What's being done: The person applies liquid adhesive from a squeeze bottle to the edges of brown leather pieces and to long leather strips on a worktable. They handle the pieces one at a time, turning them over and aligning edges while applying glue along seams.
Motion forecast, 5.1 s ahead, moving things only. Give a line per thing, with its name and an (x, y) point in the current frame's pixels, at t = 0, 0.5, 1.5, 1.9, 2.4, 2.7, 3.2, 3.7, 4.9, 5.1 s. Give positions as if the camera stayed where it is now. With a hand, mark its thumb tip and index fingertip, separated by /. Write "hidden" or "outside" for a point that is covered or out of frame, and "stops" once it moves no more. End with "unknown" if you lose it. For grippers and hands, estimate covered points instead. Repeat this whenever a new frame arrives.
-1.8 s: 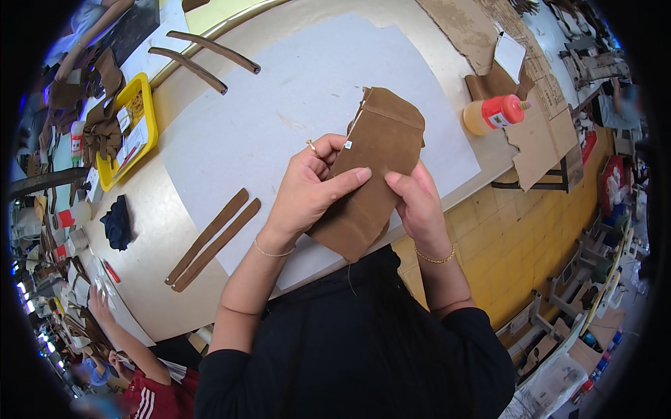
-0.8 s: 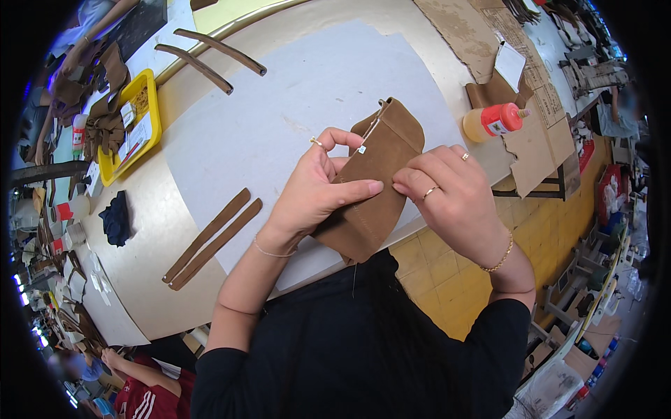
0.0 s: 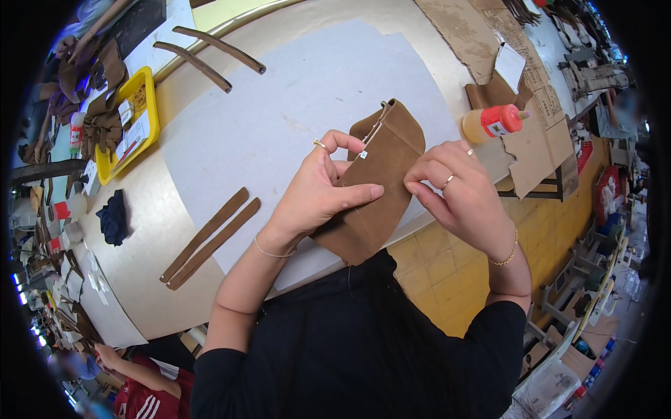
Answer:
brown leather loop piece: (377, 176) (377, 182) (378, 179) (380, 178) (380, 177) (377, 176) (385, 188) (254, 135) (291, 173) (322, 177)
brown leather loop piece: hidden hidden hidden hidden hidden hidden hidden (453, 147) (402, 159) (402, 159)
left hand: (380, 188)/(361, 148) (388, 192)/(370, 153) (389, 192)/(374, 154) (386, 189)/(369, 154) (388, 190)/(370, 153) (374, 181)/(359, 145) (383, 170)/(393, 151) (243, 224)/(253, 56) (176, 80)/(204, 55) (282, 100)/(285, 94)
right hand: (418, 188)/(421, 182) (407, 192)/(410, 190) (405, 192)/(412, 189) (421, 190)/(427, 189) (407, 190)/(415, 189) (447, 173)/(456, 175) (394, 168)/(407, 136) (484, 114)/(485, 87) (378, 272)/(373, 257) (381, 252)/(383, 242)

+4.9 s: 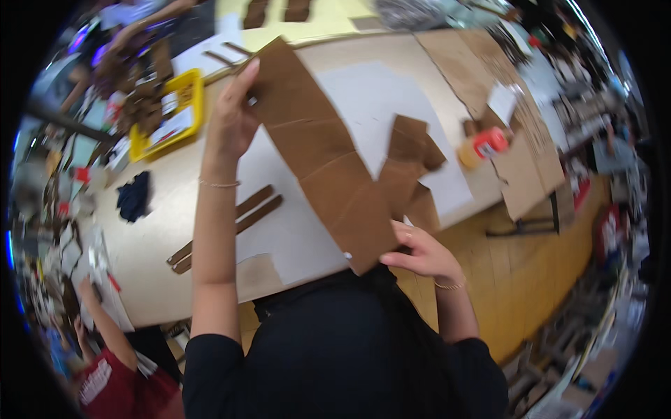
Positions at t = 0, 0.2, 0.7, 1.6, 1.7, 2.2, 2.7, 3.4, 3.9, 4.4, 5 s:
brown leather loop piece: (323, 157) (344, 179) (338, 176) stops
brown leather loop piece: (407, 173) (407, 173) (411, 164) (442, 104) (451, 107) (385, 173) (372, 167) (372, 167) (372, 167) (376, 167) (379, 150)
glue squeeze bottle with red top: (482, 147) (482, 147) (482, 147) (482, 147) (482, 147) (482, 147) (482, 147) (482, 147) (483, 144) (459, 111) (470, 48)
left hand: (254, 67)/(274, 58) (316, 113)/(318, 110) (294, 111)/(284, 127) outside/(399, 6) outside/(391, 3) (350, 100)/(338, 112) (233, 126)/(232, 127) (164, 233)/(167, 231) (307, 143)/(311, 146) (354, 103)/(357, 108) (385, 138)/(384, 123)
right hand: (382, 261)/(378, 248) (385, 250)/(387, 244) (415, 218)/(418, 213) (481, 222)/(480, 210) (496, 215)/(493, 203) (426, 244)/(430, 239) (453, 205)/(458, 202) (514, 167)/(488, 149) (509, 154)/(489, 130) (464, 130)/(458, 106) (501, 80)/(473, 52)

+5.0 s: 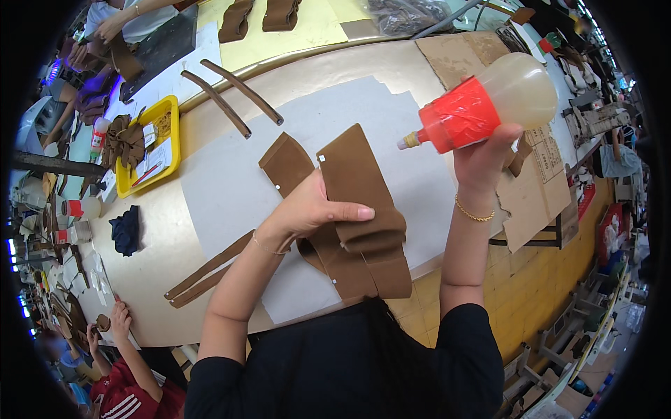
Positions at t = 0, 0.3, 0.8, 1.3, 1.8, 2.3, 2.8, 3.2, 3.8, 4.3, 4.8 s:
brown leather loop piece: (365, 204) (366, 210) (368, 217) (369, 217) (370, 217) (371, 216) (366, 211) (368, 212) (370, 200) stops
glue squeeze bottle with red top: (484, 106) (491, 115) (456, 119) (446, 128) (445, 136) (448, 132) (450, 157) (472, 171) (460, 90) (442, 91) (463, 136)
left hand: (369, 201)/(370, 174) (368, 209)/(370, 177) (380, 247)/(377, 195) unknown
right hand: (518, 137)/(483, 78) (533, 142)/(467, 84) (475, 133)/(450, 96) (462, 151)/(438, 109) (459, 163)/(445, 107) (461, 155)/(441, 106) (467, 177)/(437, 128) (517, 177)/(444, 147) (489, 93)/(453, 73) (468, 93)/(436, 72) (485, 144)/(443, 125)

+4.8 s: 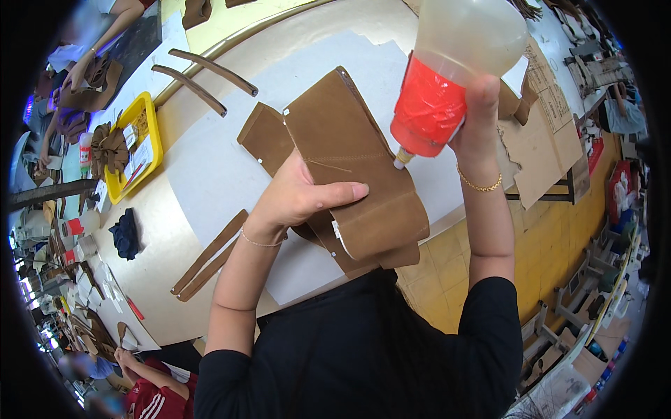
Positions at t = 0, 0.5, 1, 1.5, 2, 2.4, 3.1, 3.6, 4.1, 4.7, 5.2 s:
brown leather loop piece: (356, 166) (355, 166) (356, 171) (361, 162) (368, 177) (368, 177) (367, 158) (374, 164) (370, 165) (348, 170) (354, 189)
glue squeeze bottle with red top: (453, 71) (466, 53) (431, 49) (456, 49) (441, 67) (434, 77) (504, 65) (449, 52) (469, 90) (484, 59) (416, 42)
left hand: (367, 190)/(364, 138) (359, 158)/(363, 143) (358, 170)/(363, 148) (335, 148)/(356, 131) (387, 233)/(376, 148) (387, 224)/(380, 151) (374, 166)/(355, 120) (384, 194)/(346, 119) (379, 189)/(346, 123) (381, 204)/(372, 166) (396, 241)/(381, 179)
right hand: (484, 78)/(430, 66) (511, 60)/(450, 31) (465, 38)/(421, 15) (503, 50)/(437, 27) (450, 96)/(439, 36) (412, 123)/(403, 73) (540, 75)/(484, 38) (460, 71)/(447, 25) (500, 95)/(448, 62) (529, 59)/(458, 43) (448, 33)/(404, 19)

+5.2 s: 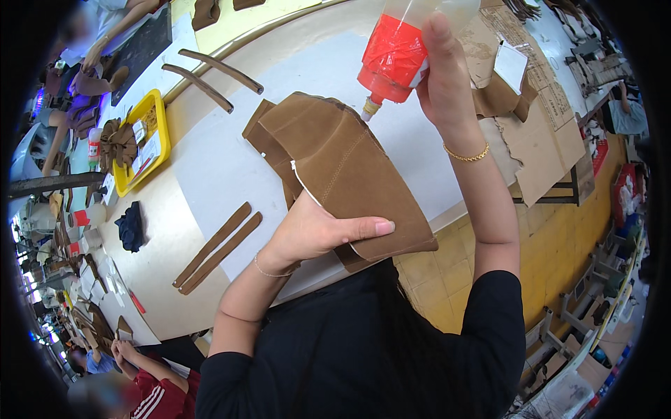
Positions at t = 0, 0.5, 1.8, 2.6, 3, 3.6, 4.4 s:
brown leather loop piece: (351, 176) (349, 176) (347, 172) (347, 181) (346, 179) (347, 167) (367, 161)
glue squeeze bottle with red top: (409, 37) (419, 53) (454, 100) (380, 35) (401, 46) (493, 58) (449, 45)
left hand: (392, 227)/(378, 168) (391, 223)/(376, 167) (378, 216)/(368, 162) (388, 229)/(370, 166) (388, 228)/(369, 166) (372, 192)/(357, 145) (385, 205)/(374, 149)
right hand: (437, 25)/(398, 16) (447, 42)/(400, 39) (500, 99)/(422, 73) outside (449, 16)/outside (560, 57)/(450, 22) (469, 28)/outside

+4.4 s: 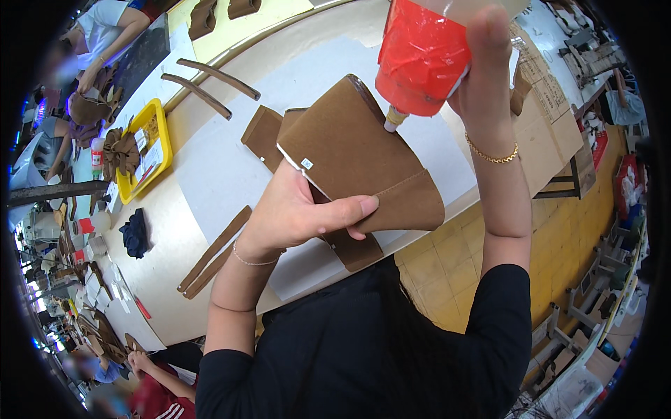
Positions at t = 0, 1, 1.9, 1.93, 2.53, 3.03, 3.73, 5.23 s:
brown leather loop piece: (264, 136) (264, 136) (264, 136) (264, 136) (264, 136) (264, 136) (264, 136) (287, 160)
brown leather loop piece: (354, 157) (355, 159) (354, 138) (353, 123) outside (316, 2) (308, 3) (308, 3)
glue squeeze bottle with red top: (432, 42) (442, 48) (505, 87) (498, 83) (470, 92) (470, 91) (464, 89) (381, 28)
left hand: (376, 200)/(365, 147) (374, 203)/(355, 142) (345, 150)/(350, 106) (329, 119)/(344, 85) unknown
right hand: (448, 23)/outside (510, 18)/outside (538, 94)/(478, 73) (528, 92)/(474, 75) (496, 89)/(459, 84) (496, 87)/(456, 83) (490, 83)/(453, 81) (398, 33)/(371, 20)

